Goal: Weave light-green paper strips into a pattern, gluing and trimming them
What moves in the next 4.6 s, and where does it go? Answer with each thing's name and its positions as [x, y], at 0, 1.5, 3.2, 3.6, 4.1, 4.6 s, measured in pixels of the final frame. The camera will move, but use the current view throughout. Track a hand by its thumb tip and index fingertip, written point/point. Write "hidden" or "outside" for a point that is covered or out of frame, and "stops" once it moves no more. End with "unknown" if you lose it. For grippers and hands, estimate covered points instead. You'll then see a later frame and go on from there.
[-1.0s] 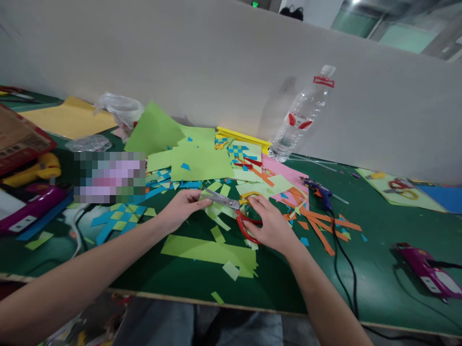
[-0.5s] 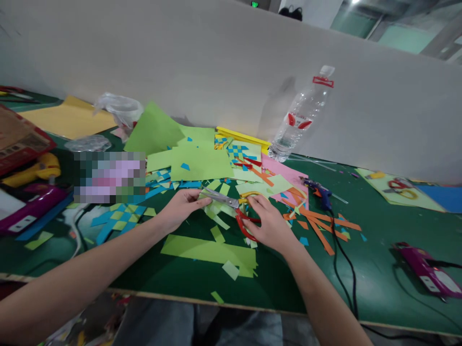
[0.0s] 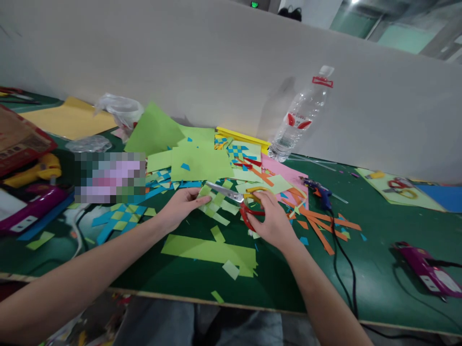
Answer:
red and yellow handled scissors: [243, 199] [260, 189] [241, 204] [244, 200] [242, 205] [245, 197]
woven light-green paper strips: [214, 200] [200, 184] hidden [215, 179] [211, 183] [207, 180]
left hand: [212, 198]/[213, 197] [199, 190]/[193, 182] unknown
right hand: [249, 212]/[250, 195] [258, 203]/[266, 186] [249, 216]/[248, 196] [251, 212]/[251, 194] [250, 215]/[246, 199] [253, 210]/[252, 194]

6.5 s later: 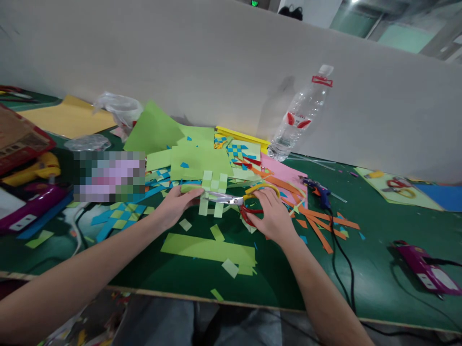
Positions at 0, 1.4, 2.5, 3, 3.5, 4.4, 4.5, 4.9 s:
red and yellow handled scissors: [241, 201] [252, 190] [277, 181] [276, 180] [275, 181] [246, 197] stops
woven light-green paper strips: [213, 186] hidden [214, 186] [216, 177] [212, 191] stops
right hand: [249, 211]/[250, 194] [258, 202]/[262, 188] [271, 190]/[274, 184] [271, 190]/[273, 183] [270, 191]/[273, 184] [250, 209]/[256, 190] stops

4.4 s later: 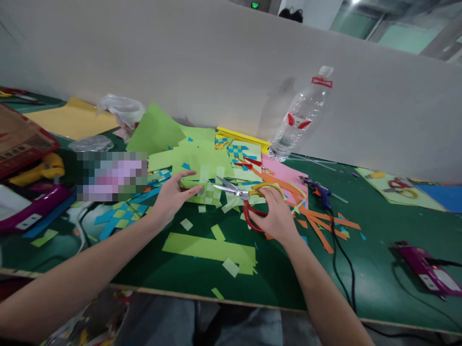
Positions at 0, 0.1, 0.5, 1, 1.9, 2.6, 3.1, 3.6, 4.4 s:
red and yellow handled scissors: [246, 197] [245, 197] [244, 198] [247, 196] [242, 199] [239, 201] stops
right hand: [251, 209]/[256, 191] [250, 210]/[255, 192] [250, 210]/[254, 192] [252, 208]/[256, 191] [245, 213]/[250, 194] [243, 215]/[249, 195] [243, 217]/[247, 196] [243, 218]/[245, 196] [245, 215]/[247, 197]

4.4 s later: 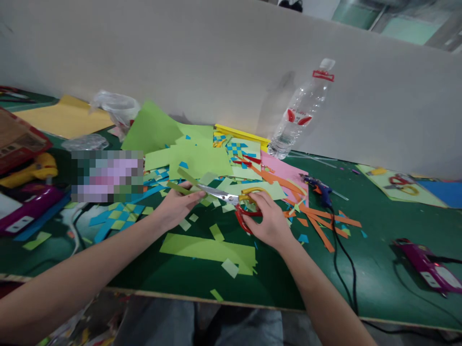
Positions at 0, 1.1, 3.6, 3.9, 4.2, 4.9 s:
red and yellow handled scissors: [238, 201] [236, 203] [236, 206] [241, 200] [256, 189] [263, 191]
right hand: [245, 214]/[246, 196] [239, 219]/[246, 195] [242, 220]/[242, 200] [247, 215]/[249, 196] [256, 205]/[264, 188] [268, 197]/[277, 188]

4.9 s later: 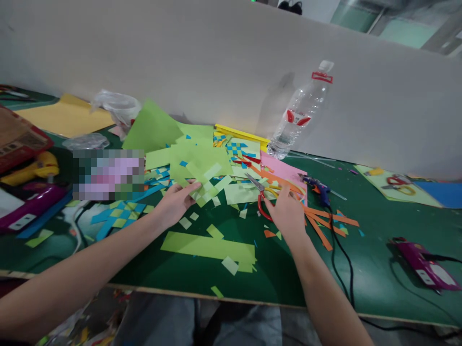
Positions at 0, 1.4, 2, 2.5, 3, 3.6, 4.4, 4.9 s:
woven light-green paper strips: [204, 191] [220, 202] [219, 202] [218, 203] [217, 208] [218, 206] [219, 207] [223, 214]
left hand: [201, 184]/[198, 185] [223, 216]/[222, 220] [224, 215]/[223, 218] [224, 214]/[223, 220] [223, 212]/[219, 224] [224, 218]/[222, 222] [220, 218]/[218, 222] [223, 226]/[218, 227]
right hand: [268, 196]/[276, 187] [229, 213]/[228, 215] [228, 214]/[229, 218] [226, 216]/[230, 220] [226, 215]/[227, 219] [227, 218]/[229, 215] [244, 206]/[250, 196] [226, 220]/[227, 220]

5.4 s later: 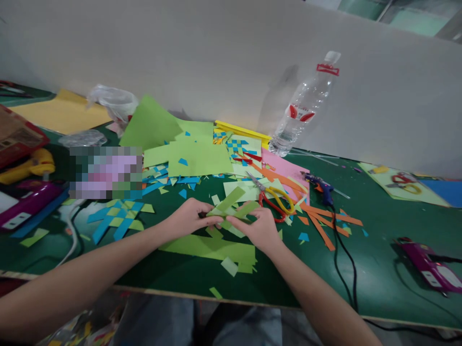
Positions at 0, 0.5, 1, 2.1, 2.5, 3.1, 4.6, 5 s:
woven light-green paper strips: [224, 213] [227, 216] [228, 220] [231, 223] [231, 223] [230, 208] [219, 216] [219, 219]
left hand: [224, 220]/[215, 229] [224, 222]/[214, 233] [222, 220]/[206, 232] [221, 222]/[229, 205] [222, 221]/[230, 206] [220, 209]/[222, 194] [219, 200]/[212, 211] [221, 205]/[215, 213]
right hand: [228, 218]/[230, 219] [232, 213]/[234, 215] [231, 213]/[232, 214] [237, 206]/[238, 214] [237, 206]/[238, 214] [243, 200]/[244, 193] [233, 209]/[232, 209] [231, 214]/[228, 207]

